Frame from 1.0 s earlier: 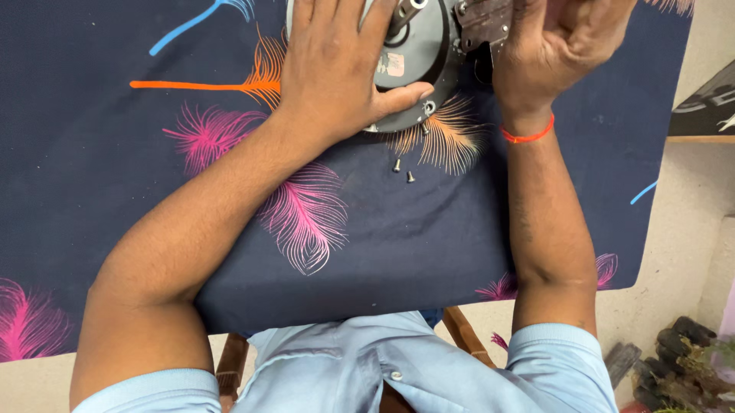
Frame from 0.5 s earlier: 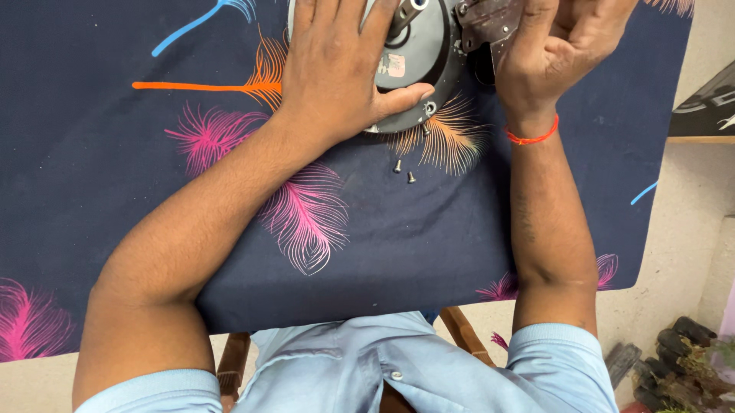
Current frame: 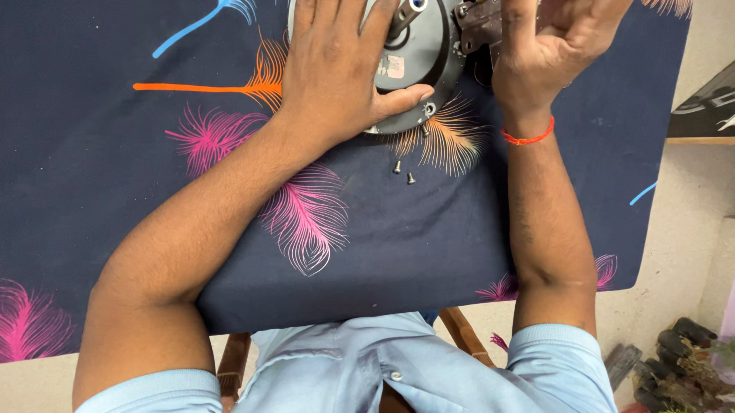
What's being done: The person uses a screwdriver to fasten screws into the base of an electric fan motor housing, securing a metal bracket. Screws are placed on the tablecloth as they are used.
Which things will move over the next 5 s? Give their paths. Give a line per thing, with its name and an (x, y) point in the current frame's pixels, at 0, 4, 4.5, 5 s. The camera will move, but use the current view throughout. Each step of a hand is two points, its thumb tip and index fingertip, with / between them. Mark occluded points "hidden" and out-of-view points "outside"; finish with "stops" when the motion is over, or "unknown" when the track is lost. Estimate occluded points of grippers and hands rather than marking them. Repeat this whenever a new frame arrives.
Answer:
yellow-handled screwdriver: hidden (476, 76) (462, 104) (476, 20)
right hand: outside (436, 76)/(456, 34) (428, 108)/(450, 88) outside

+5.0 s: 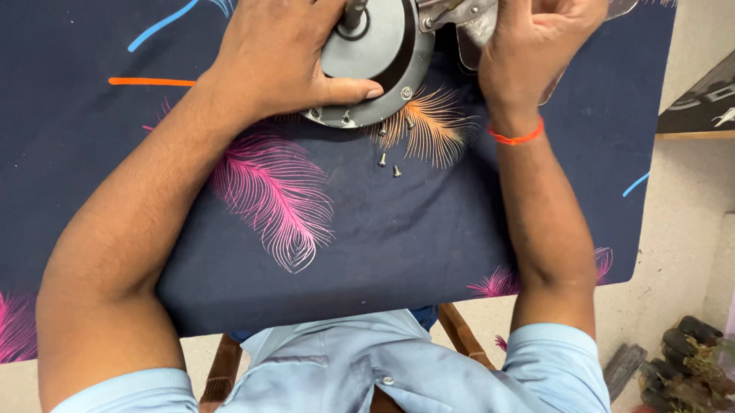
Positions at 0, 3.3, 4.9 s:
yellow-handled screwdriver: (457, 8) (472, 3) (471, 9)
brown fan blade with metal bracket: (487, 16) (487, 31) (487, 31)
left hand: (367, 89)/(338, 12) (382, 90)/(341, 8) (382, 92)/(344, 7)

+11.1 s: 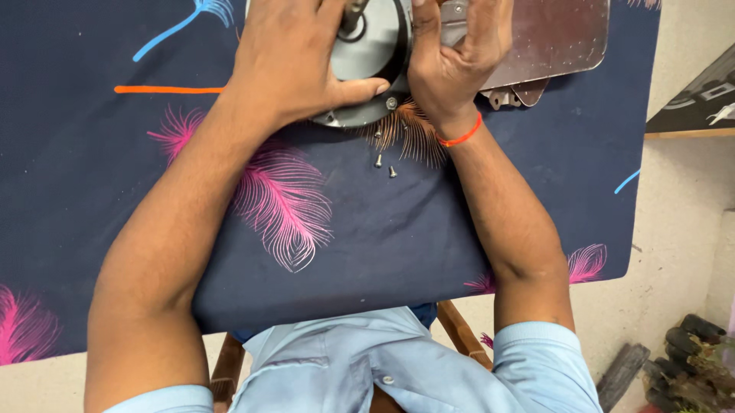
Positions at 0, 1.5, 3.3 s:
brown fan blade with metal bracket: (534, 37) (552, 31) (552, 31)
right hand: outside outside/(488, 15) outside

